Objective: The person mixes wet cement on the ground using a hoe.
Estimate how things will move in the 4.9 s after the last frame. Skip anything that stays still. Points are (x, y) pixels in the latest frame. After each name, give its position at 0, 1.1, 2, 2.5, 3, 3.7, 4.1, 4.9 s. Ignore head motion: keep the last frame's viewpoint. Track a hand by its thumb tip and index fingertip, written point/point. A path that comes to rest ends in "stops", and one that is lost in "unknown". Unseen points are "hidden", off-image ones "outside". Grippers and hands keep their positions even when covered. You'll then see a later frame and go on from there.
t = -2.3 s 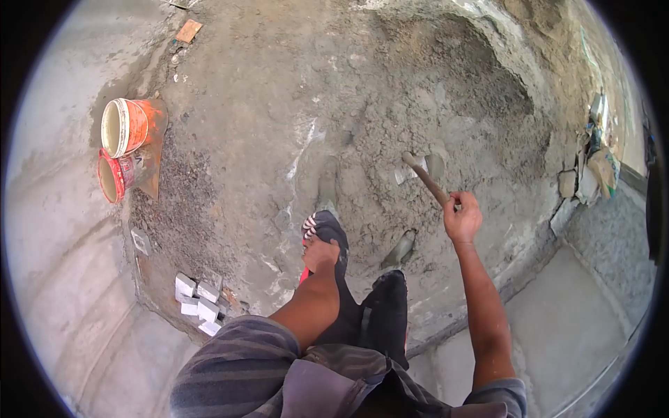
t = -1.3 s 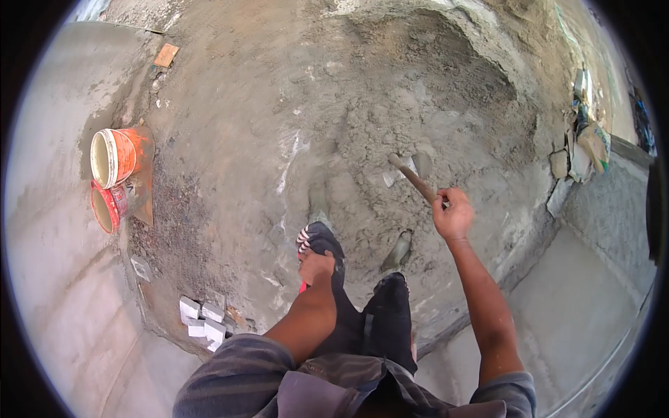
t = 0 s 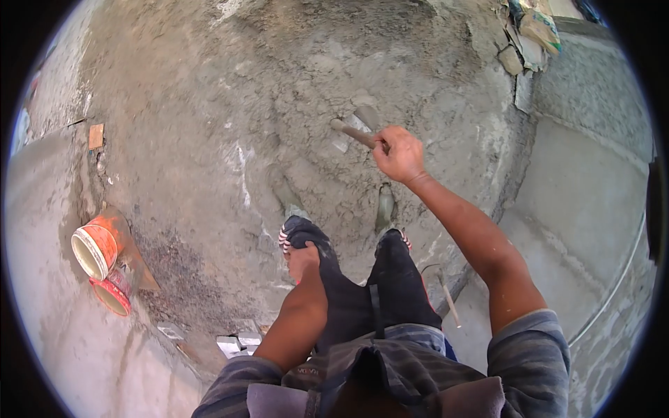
wooden-handled hoe: (355, 134) (342, 138) (342, 136) (366, 139) (361, 173) (270, 97) (289, 137) (279, 142)
left hand: (307, 244)/(291, 250) (307, 243)/(292, 251) (307, 242)/(292, 251) (308, 246)/(289, 253) (372, 170)/(370, 179) (265, 72)/(253, 72) (288, 137)/(279, 137) (288, 133)/(280, 138)
right hand: (378, 144)/(380, 142) (379, 143)/(378, 139) (382, 141)/(381, 139) (414, 154)/(415, 151) (394, 251)/(399, 243) (282, 148)/(286, 147) (323, 196)/(327, 192) (325, 217)/(327, 209)

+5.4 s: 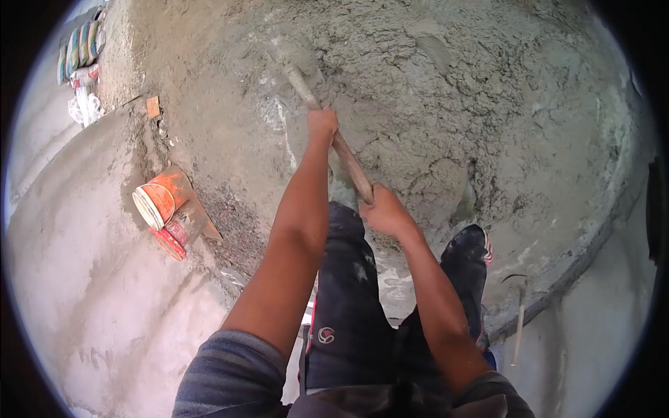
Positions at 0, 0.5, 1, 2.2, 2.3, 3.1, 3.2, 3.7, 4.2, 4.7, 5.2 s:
wooden-handled hoe: (318, 113) (403, 200) (380, 96) (484, 170) (519, 151) (413, 60) (429, 9) (419, 193) (371, 83) (300, 88) (386, 194)
left hand: (327, 106)/(327, 114) (426, 212)/(421, 213) (381, 75)/(381, 84) (505, 207)/(495, 204) (542, 178)/(530, 171) (450, 78)/(440, 84) (456, 23)/(445, 28) (440, 228)/(429, 231) (382, 84)/(371, 88) (319, 85)/(314, 95) (405, 213)/(396, 213)
right hand: (363, 202)/(371, 194) (459, 315)/(463, 302) (407, 218)/(416, 204) (435, 310)/(449, 298) (457, 277)/(470, 266) (434, 229)/(445, 214) (452, 173)/(460, 160) (413, 339)/(425, 332) (392, 207)/(398, 197) (367, 216)/(372, 193) (406, 326)/(414, 305)

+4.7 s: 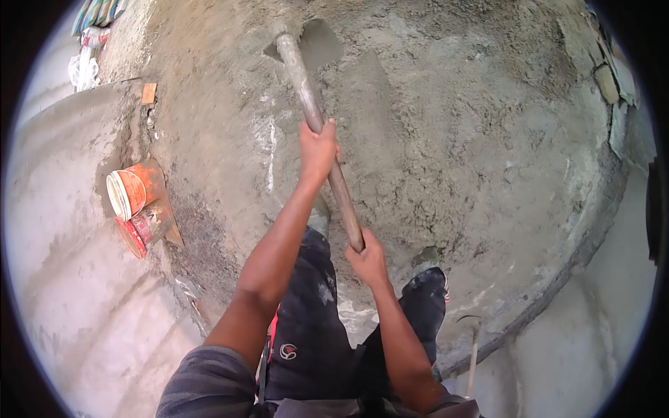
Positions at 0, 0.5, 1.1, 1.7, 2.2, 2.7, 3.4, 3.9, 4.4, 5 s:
wooden-handled hoe: (314, 117) (366, 226) (326, 84) (354, 174) (415, 185) (407, 34) (404, 229) (362, 30) (357, 107) (410, 276)
left hand: (332, 119)/(324, 127) (381, 246)/(372, 245) (337, 86)/(325, 87) (385, 213)/(377, 212) (422, 200)/(414, 203) (415, 33)/(406, 39) (420, 267)/(411, 265) (380, 45)/(366, 38) (367, 140)/(345, 115) (447, 289)/(442, 293)
right hand: (348, 243)/(355, 224) (373, 347)/(381, 330) (331, 163)/(342, 142) (380, 325)/(393, 296) (405, 299)/(418, 278) (402, 133)/(414, 109) (392, 357)/(407, 332) (381, 110)/(390, 88) (365, 195)/(374, 186) (445, 361)/(452, 351)

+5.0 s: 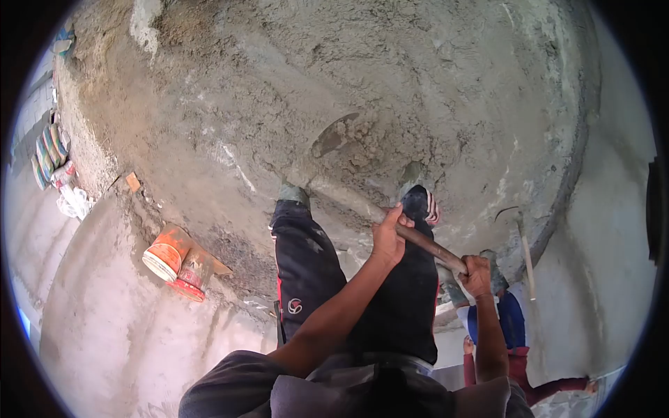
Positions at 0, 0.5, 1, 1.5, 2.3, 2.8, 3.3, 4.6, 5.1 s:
wooden-handled hoe: (366, 207) (370, 140) (402, 67) (294, 152) (247, 145) (369, 231) (332, 192) (255, 195) (255, 197)
left hand: (397, 205)/(396, 211) (380, 137)/(380, 141) (411, 51)/(405, 52) (307, 154)/(307, 160) (253, 129)/(255, 134) (386, 221)/(385, 225) (296, 251)/(266, 244) (260, 231)/(267, 237) (278, 226)/(284, 229)
right hand: (460, 276)/(462, 263) (392, 245)/(398, 238) (385, 180)/(391, 173) (358, 272)/(363, 259) (348, 222)/(351, 212) (464, 286)/(462, 271) (391, 253)/(392, 240) (282, 227)/(291, 217) (280, 219)/(290, 211)

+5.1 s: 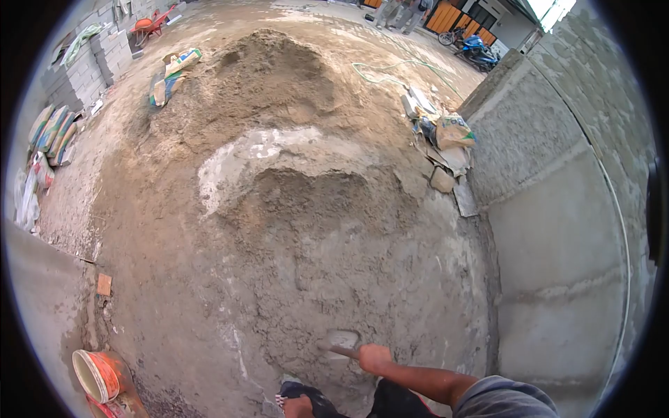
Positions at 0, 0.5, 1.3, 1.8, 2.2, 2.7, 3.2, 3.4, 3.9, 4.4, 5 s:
left hand: (301, 395)/(300, 400) (302, 395)/(296, 404) (302, 398)/(286, 405) stops

